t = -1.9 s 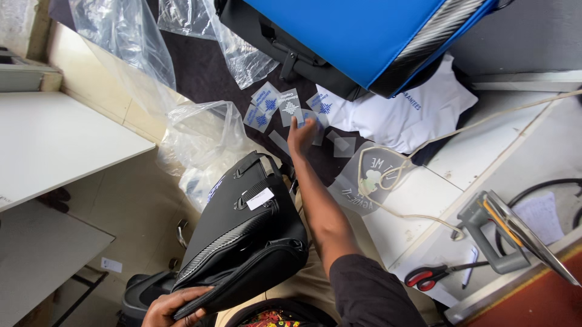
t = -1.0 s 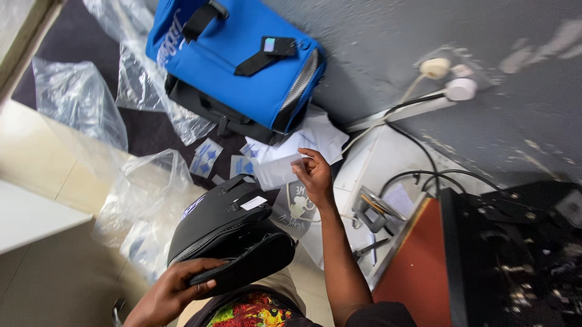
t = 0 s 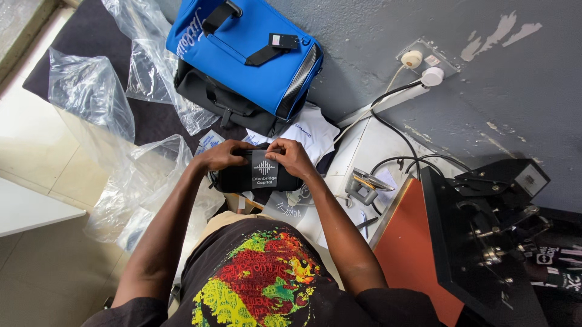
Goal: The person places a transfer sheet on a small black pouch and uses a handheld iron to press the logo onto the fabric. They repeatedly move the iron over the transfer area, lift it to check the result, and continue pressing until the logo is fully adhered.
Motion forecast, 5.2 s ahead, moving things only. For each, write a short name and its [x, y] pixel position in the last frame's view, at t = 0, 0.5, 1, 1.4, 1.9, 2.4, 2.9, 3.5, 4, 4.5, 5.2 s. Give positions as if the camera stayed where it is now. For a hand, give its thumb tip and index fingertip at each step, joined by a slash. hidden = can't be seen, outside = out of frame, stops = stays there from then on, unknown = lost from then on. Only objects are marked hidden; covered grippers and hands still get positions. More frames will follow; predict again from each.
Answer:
small black zippered pouch: [255, 173] [256, 165] [256, 158] [254, 157] [250, 158] [251, 161] [251, 159] [246, 158] stops
transfer sheet with white logo: [265, 169] [264, 162] [262, 153] [260, 154] [256, 155] [255, 158] [256, 157] [250, 156] [252, 156] [253, 152] [254, 152]
clothes iron with grey handle: [366, 186] [366, 186] [366, 186] [366, 186] [366, 186] [366, 186] [366, 186] [366, 186] [324, 181] [269, 180] [264, 175]
left hand: [249, 161]/[256, 152] [256, 161]/[255, 149] [254, 152]/[253, 141] [252, 154]/[252, 143] [249, 154]/[248, 143] [252, 162]/[250, 151] [251, 160]/[250, 151] [247, 159]/[246, 150] [248, 159]/[243, 150] [251, 155]/[251, 148] [251, 155]/[253, 149]
right hand: [265, 155]/[267, 151] [266, 149]/[273, 137] [263, 179]/[260, 168] [262, 183]/[258, 171] [258, 185]/[253, 173] [257, 187]/[253, 174] [284, 199]/[294, 183] [349, 186]/[360, 196] [329, 183]/[335, 191] [270, 181]/[279, 188] [267, 177]/[276, 183]

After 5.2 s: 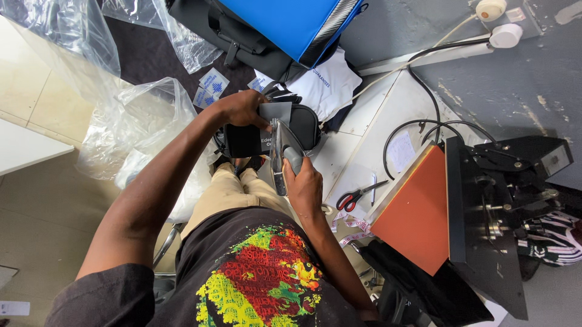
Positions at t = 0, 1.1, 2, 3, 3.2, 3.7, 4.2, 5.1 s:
transfer sheet with white logo: [275, 124] [275, 125] [277, 125] [280, 132] [282, 135] [281, 134] stops
left hand: [272, 130]/[273, 119] [237, 74]/[272, 118] [244, 77]/[282, 117] [246, 87]/[281, 125] [252, 91]/[287, 128] [252, 89]/[285, 126] [249, 91]/[277, 126] [249, 83]/[279, 124]
right hand: [289, 159]/[298, 165] [280, 158]/[293, 159] [277, 160]/[290, 163] [287, 163]/[297, 169] [287, 168]/[297, 174] [285, 167]/[295, 172] [281, 165]/[292, 170] [292, 170]/[298, 178]

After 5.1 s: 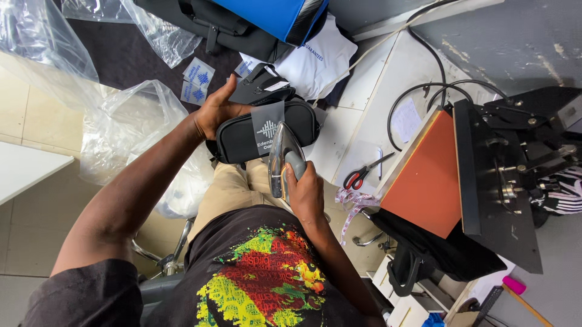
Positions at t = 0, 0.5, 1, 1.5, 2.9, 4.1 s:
small black zippered pouch: [264, 124] [263, 122] [248, 116] [259, 127] [257, 146] [241, 162]
transfer sheet with white logo: [269, 128] [267, 125] [251, 115] [264, 130] [254, 152] [240, 170]
clothes iron with grey handle: [287, 160] [287, 158] [288, 156] [316, 167] [288, 175] [293, 174]
left hand: [229, 79]/[270, 117] [235, 76]/[271, 115] [229, 63]/[252, 104] [237, 80]/[260, 126] [212, 151]/[253, 139] [201, 160]/[235, 150]
right hand: [290, 163]/[298, 170] [289, 162]/[298, 168] [292, 163]/[301, 170] [322, 169]/[328, 177] [289, 175]/[301, 178] [292, 182]/[308, 178]

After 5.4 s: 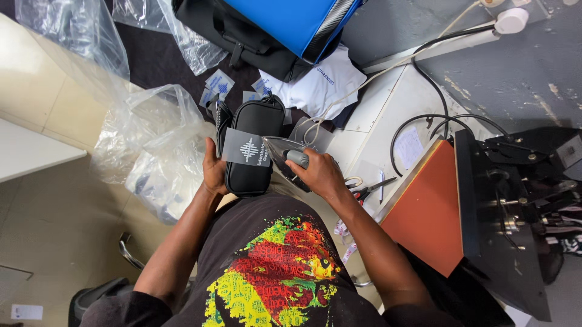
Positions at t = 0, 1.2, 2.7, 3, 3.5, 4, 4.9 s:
small black zippered pouch: [249, 145] [251, 147] [268, 147] stops
transfer sheet with white logo: [247, 148] [249, 147] [273, 145] stops
left hand: [208, 140]/[248, 136] [208, 148]/[256, 147] [239, 144]/[274, 146] [236, 143]/[272, 147] [236, 146]/[272, 147] [241, 144]/[273, 144] [242, 146]/[276, 146]
right hand: [289, 162]/[303, 156] [288, 176]/[303, 171] [296, 164]/[311, 159] [294, 171]/[310, 164] stops

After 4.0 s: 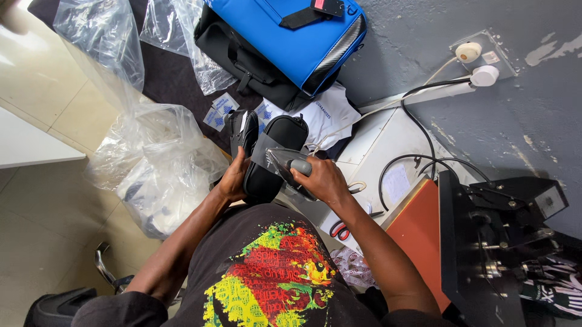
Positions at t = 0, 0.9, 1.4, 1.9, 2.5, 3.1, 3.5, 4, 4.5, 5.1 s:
clothes iron with grey handle: [295, 167] [293, 170] [297, 172] [297, 174] [300, 169] [301, 169] [300, 170] [311, 178] [308, 178] [305, 181]
right hand: [290, 169]/[305, 169] [291, 172]/[303, 170] [292, 180]/[306, 175] [292, 180]/[305, 178] [297, 170]/[309, 169] [297, 167]/[309, 168] [297, 169]/[309, 172] [308, 175]/[320, 183] [304, 175]/[315, 180] [302, 181]/[313, 186]

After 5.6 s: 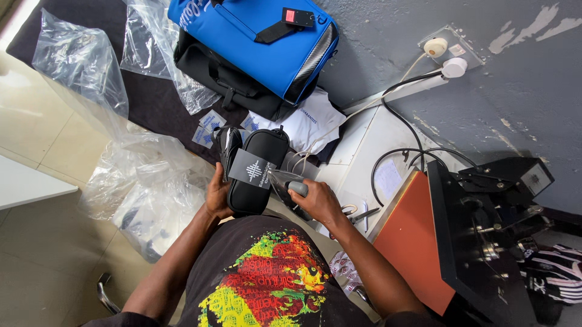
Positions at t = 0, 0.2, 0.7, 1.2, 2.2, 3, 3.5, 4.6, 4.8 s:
clothes iron with grey handle: [294, 190] [293, 190] [293, 190] [290, 193] [290, 191] [288, 192] [280, 187] [281, 183] [282, 181]
left hand: [218, 163]/[256, 172] [218, 163]/[255, 171] [220, 164]/[256, 171] [216, 169]/[254, 173] [218, 170]/[255, 173] [220, 170]/[256, 173] [228, 168]/[258, 171] stops
right hand: [290, 189]/[303, 194] [289, 189]/[302, 194] [289, 190]/[302, 194] [287, 194]/[299, 194] [286, 197]/[299, 196] [285, 200]/[296, 195] [276, 194]/[289, 189] [279, 187]/[292, 183] [277, 183]/[291, 176]

